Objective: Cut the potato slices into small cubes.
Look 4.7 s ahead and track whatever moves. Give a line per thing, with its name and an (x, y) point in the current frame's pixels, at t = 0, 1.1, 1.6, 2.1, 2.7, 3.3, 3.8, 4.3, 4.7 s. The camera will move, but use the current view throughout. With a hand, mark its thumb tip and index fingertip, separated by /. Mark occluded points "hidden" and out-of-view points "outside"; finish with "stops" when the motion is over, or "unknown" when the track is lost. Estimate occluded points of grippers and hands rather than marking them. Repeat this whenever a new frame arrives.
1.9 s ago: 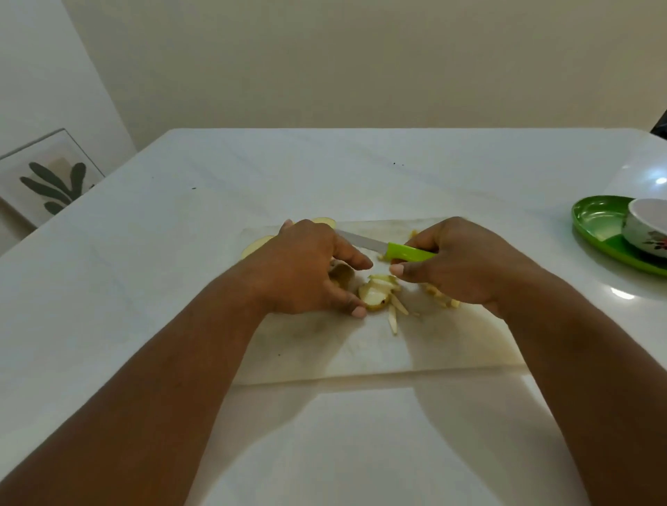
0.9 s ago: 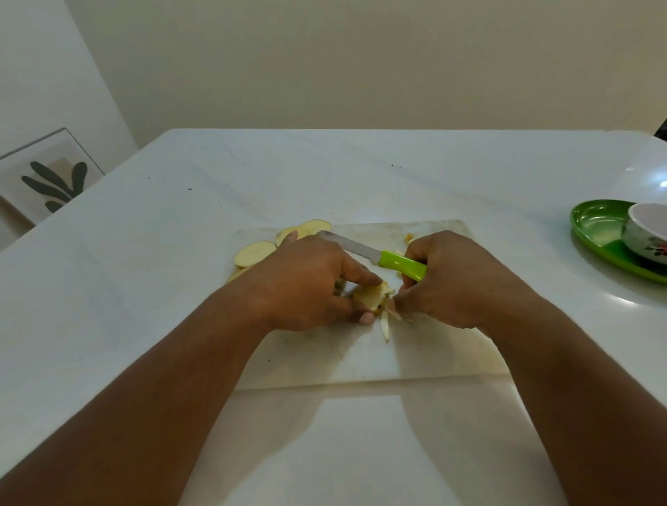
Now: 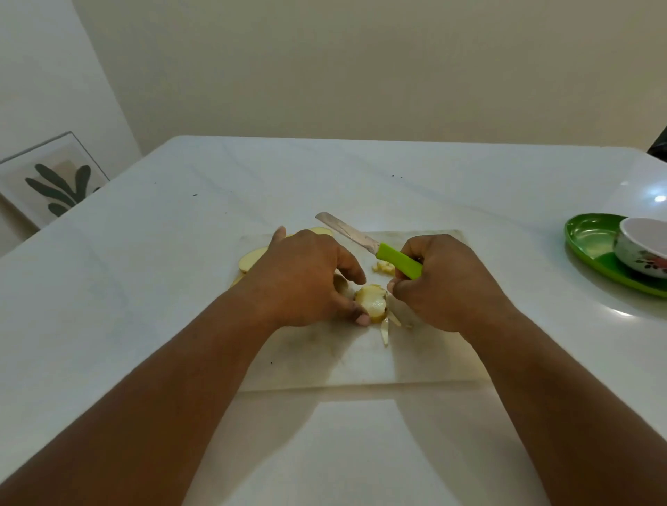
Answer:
green-handled knife: (378, 249) (373, 257) (392, 240) (410, 330) (391, 317) (387, 366) (408, 328) (391, 319) (398, 332)
bunch of potato strips: (371, 302) (370, 302) (371, 302) (375, 305) (376, 306) (379, 308) (382, 307) stops
left hand: (374, 310)/(362, 275) (370, 311)/(352, 294) (382, 316)/(372, 269) (383, 312)/(373, 279) (382, 307)/(371, 290) (383, 306)/(366, 289) (386, 304)/(368, 294) (383, 300)/(370, 296) (388, 306)/(369, 297)
right hand: (395, 280)/(399, 279) (391, 288)/(393, 280) (395, 248)/(402, 257) (425, 359)/(404, 282) (410, 353)/(397, 280) (404, 413)/(382, 334) (430, 372)/(420, 286) (408, 364)/(401, 282) (420, 388)/(412, 299)

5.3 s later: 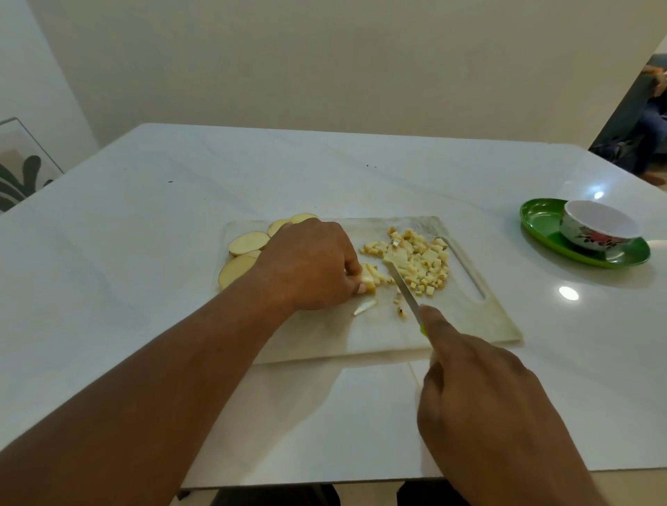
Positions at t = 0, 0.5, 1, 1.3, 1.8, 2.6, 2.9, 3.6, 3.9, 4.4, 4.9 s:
green-handled knife: (418, 315) (375, 292) (384, 312) (416, 330) (378, 298) (377, 297) (395, 319) (396, 300) (386, 313) (400, 316) (378, 334)
bunch of potato strips: (368, 279) (365, 283) (368, 282) (370, 279) (366, 279) (369, 282) (373, 277) (388, 267) stops
left hand: (368, 277)/(356, 273) (361, 276)/(357, 277) (368, 276)/(358, 276) (368, 278)/(361, 274) (358, 272)/(362, 269) (357, 274)/(360, 273) (362, 275)/(360, 272) (345, 250)/(361, 246) (382, 285)/(382, 230) (394, 289)/(399, 259) (353, 248)/(366, 231)
right hand: (431, 345)/(427, 269) (391, 332)/(387, 259) (400, 369)/(393, 283) (432, 374)/(429, 291) (391, 339)/(391, 259) (400, 353)/(390, 271) (427, 385)/(409, 288) (425, 346)/(417, 266) (414, 349)/(411, 267) (426, 334)/(406, 260) (404, 381)/(398, 292)

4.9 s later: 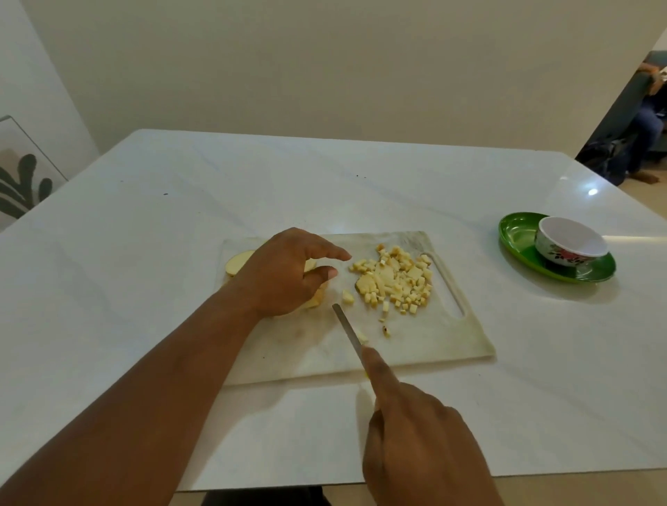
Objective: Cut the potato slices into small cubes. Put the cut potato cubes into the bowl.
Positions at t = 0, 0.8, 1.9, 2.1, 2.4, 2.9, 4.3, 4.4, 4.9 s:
green-handled knife: (359, 347) (376, 313) (332, 315) stops
white floral bowl: (570, 242) (570, 242) (570, 242) (577, 239) (569, 224) (497, 271) (497, 264) stops
heap of small potato cubes: (396, 280) (396, 280) (396, 280) (396, 280) (396, 280) (396, 280) (364, 270) (362, 271) (355, 273)
left hand: (336, 268)/(349, 252) (323, 259)/(347, 254) (559, 230)/(547, 226) (558, 236)/(547, 220) (546, 208)/(527, 208) (459, 256)/(451, 261) (352, 199)/(369, 217) (354, 198)/(369, 216) (359, 201)/(372, 218)
right hand: (375, 397)/(371, 318) (392, 357)/(388, 286) (586, 228)/(602, 218) (595, 249)/(595, 254) (591, 240)/(576, 223) (523, 275)/(505, 260) (345, 286)/(362, 238) (346, 279)/(354, 255) (342, 272)/(353, 268)

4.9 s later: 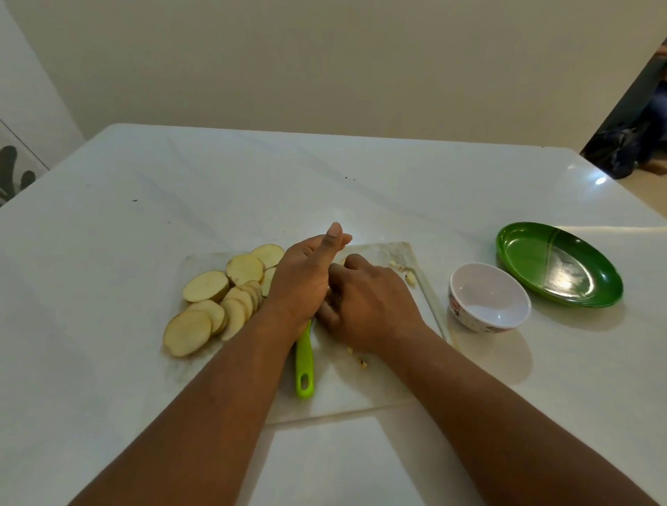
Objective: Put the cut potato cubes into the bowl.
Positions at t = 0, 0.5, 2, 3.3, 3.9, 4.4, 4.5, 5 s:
heap of small potato cubes: (333, 298) hidden (482, 304) hidden (482, 306) stops
left hand: (336, 221)/(353, 237) (339, 219)/(357, 241) (330, 219)/(362, 238) (332, 217)/(362, 236) (370, 237)/(378, 254) (372, 235)/(372, 254) (370, 235)/(371, 255) (333, 214)/(360, 240)
right hand: (319, 298)/(332, 292) (326, 288)/(338, 296) (484, 272)/(468, 276) (416, 279)/(420, 273) (494, 276)/(485, 273) (430, 291)/(424, 282) (431, 300)/(427, 295) (468, 278)/(467, 275)

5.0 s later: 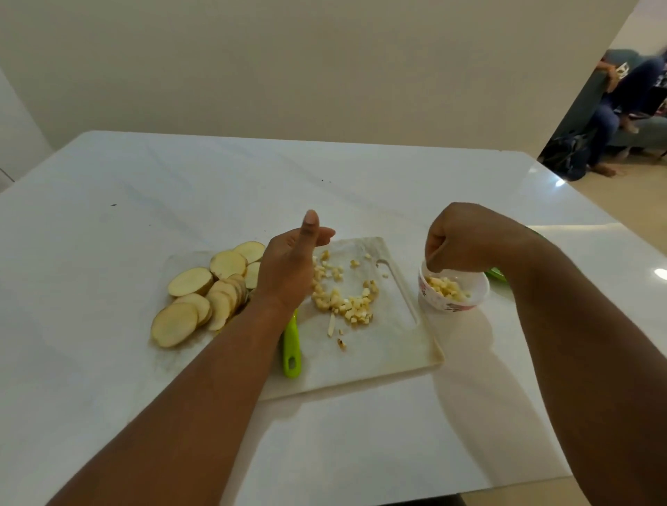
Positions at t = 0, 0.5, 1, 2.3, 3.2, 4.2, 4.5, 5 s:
white floral bowl: (453, 288) (453, 288) (453, 288) (453, 288) (453, 288) (453, 288) (453, 288) (528, 252)
heap of small potato cubes: (447, 288) (447, 288) (447, 288) (447, 288) (447, 288) (447, 288) (447, 288) (489, 250)
left hand: (308, 207)/(334, 232) (268, 199)/(310, 221) (243, 193)/(299, 210) (279, 210)/(326, 231) (289, 210)/(326, 233) (416, 261)/(401, 267) (424, 256)/(412, 263) (466, 237)/(457, 243)
right hand: (432, 263)/(431, 259) (368, 254)/(366, 255) (312, 249)/(306, 252) (312, 300)/(319, 285) (324, 270)/(341, 285) (451, 258)/(438, 260) (465, 259)/(449, 259) (523, 243)/(518, 245)

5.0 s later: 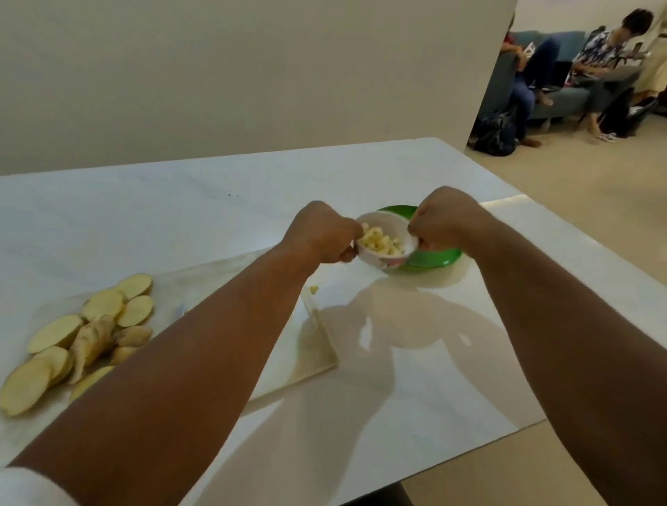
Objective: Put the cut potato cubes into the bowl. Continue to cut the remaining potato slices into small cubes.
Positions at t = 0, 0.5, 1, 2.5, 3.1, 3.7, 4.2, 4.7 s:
green-handled knife: (180, 311) (180, 311) (180, 311) (180, 311) (180, 311) (188, 337) (201, 347) (238, 346)
white floral bowl: (385, 240) (407, 227) (381, 264) stops
green oval plate: (425, 248) (425, 248) (393, 291) (391, 284) stops
heap of small potato cubes: (379, 241) (404, 227) (377, 266) stops
round potato slice: (103, 305) (103, 305) (103, 305) (103, 305) (103, 305) (103, 300) (138, 275) (161, 289)
left hand: (354, 231)/(348, 239) (376, 228)/(386, 221) (339, 266)/(345, 270) (177, 244)/(186, 251) (88, 262)/(81, 259) (122, 298)/(99, 290) (119, 269)/(127, 253) (147, 284)/(156, 269)
right hand: (410, 229)/(409, 230) (440, 224)/(438, 226) (409, 262)/(412, 263) (371, 252)/(374, 251) (146, 328)/(169, 315) (194, 339)/(212, 336) (210, 356)/(213, 360) (244, 353)/(248, 352)

